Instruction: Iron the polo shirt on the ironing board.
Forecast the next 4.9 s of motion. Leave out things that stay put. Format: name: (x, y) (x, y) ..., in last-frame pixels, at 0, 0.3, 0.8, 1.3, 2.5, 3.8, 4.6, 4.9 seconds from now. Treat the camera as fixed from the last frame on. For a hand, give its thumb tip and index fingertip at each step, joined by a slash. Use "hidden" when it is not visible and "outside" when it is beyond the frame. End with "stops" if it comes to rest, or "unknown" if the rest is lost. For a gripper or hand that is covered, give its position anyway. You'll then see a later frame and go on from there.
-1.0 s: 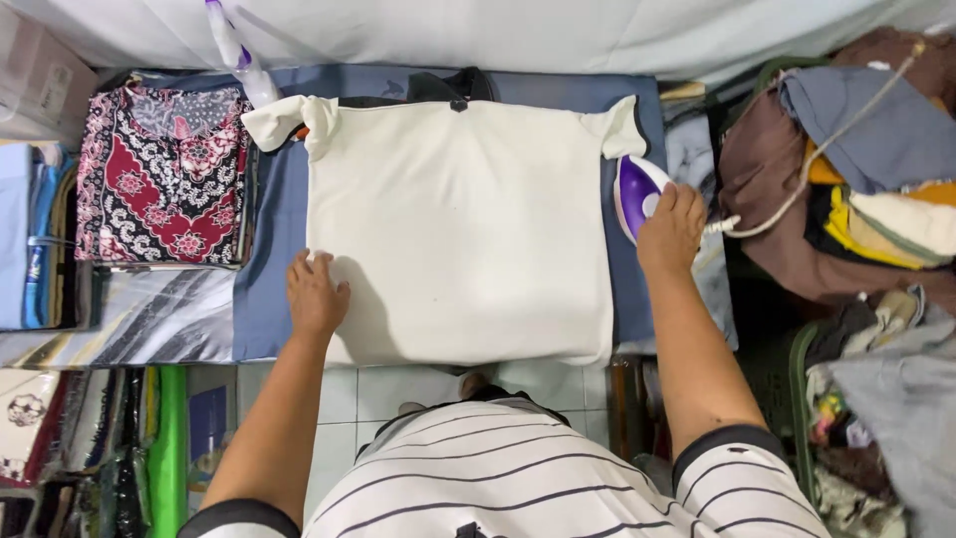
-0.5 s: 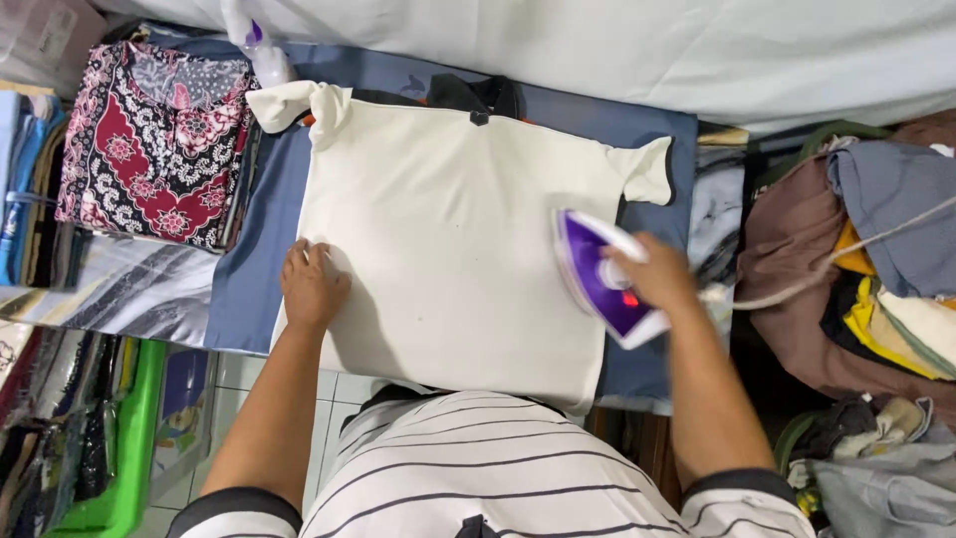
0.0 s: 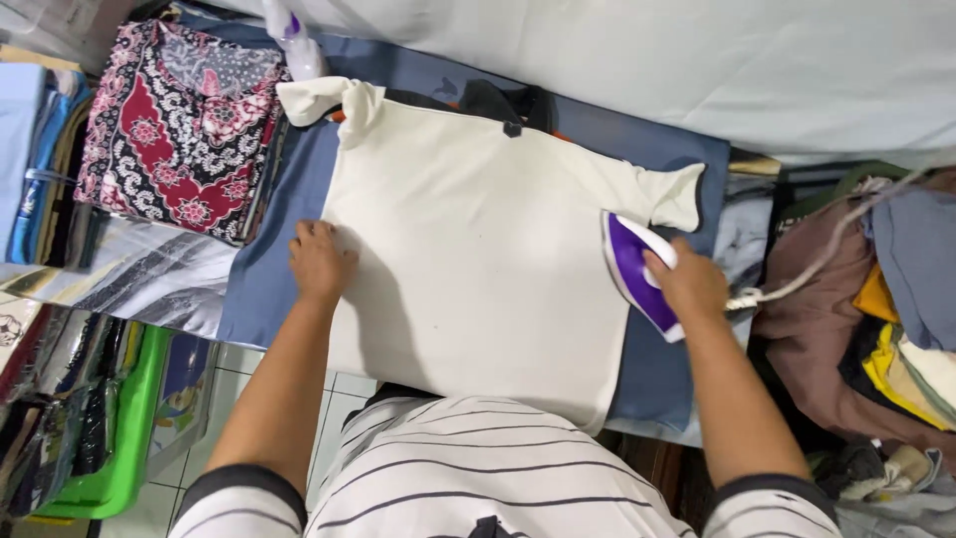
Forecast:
purple and white iron: (644, 273) (636, 278) (484, 223) (365, 201) (377, 237) (482, 294) (542, 246) (617, 270)
left hand: (349, 257)/(332, 230) (355, 185)/(333, 173) (354, 180)/(347, 183) (336, 263)/(323, 258) (302, 267)/(299, 276) (307, 283)/(303, 287) (310, 278)/(303, 287) (322, 228)/(316, 234)
right hand: (645, 255)/(670, 253) (634, 269)/(659, 264) (475, 222)/(493, 199) (354, 199)/(370, 176) (365, 232)/(386, 212) (474, 292)/(493, 274) (532, 233)/(561, 209) (615, 256)/(642, 249)

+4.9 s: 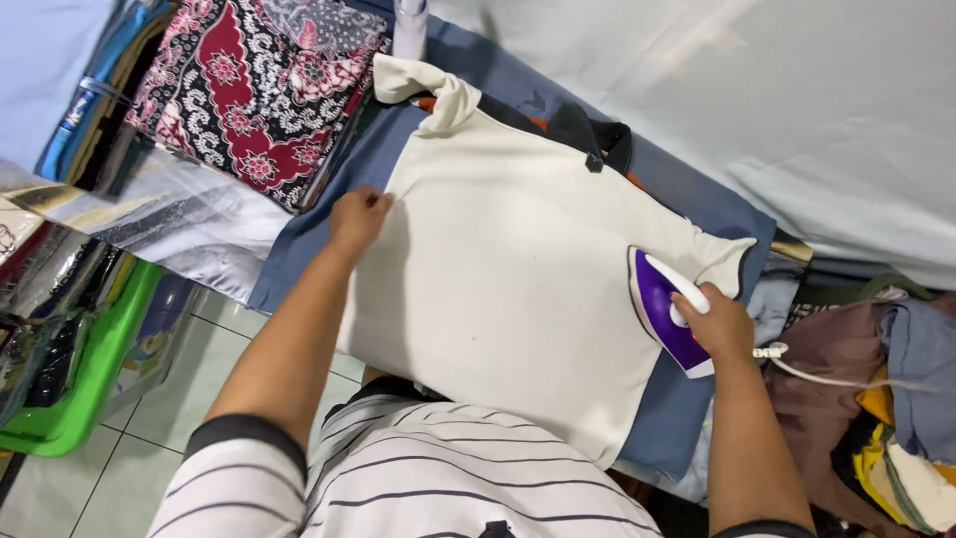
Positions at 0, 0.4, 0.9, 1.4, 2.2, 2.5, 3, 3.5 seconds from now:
purple and white iron: (669, 309) (526, 224) (465, 212) (469, 210) (667, 307) (639, 308) (474, 231) (666, 352)
left hand: (391, 197)/(381, 201) (398, 181)/(390, 187) (407, 190)/(396, 195) (406, 193)/(399, 191) (404, 192)/(391, 185) (402, 255)/(393, 242) (414, 252)/(402, 245) (418, 253)/(402, 243)
right hand: (674, 296)/(697, 295) (517, 212)/(544, 204) (458, 198)/(485, 185) (463, 192)/(491, 179) (667, 290)/(697, 282) (640, 301)/(661, 291) (468, 234)/(489, 223) (674, 335)/(692, 340)

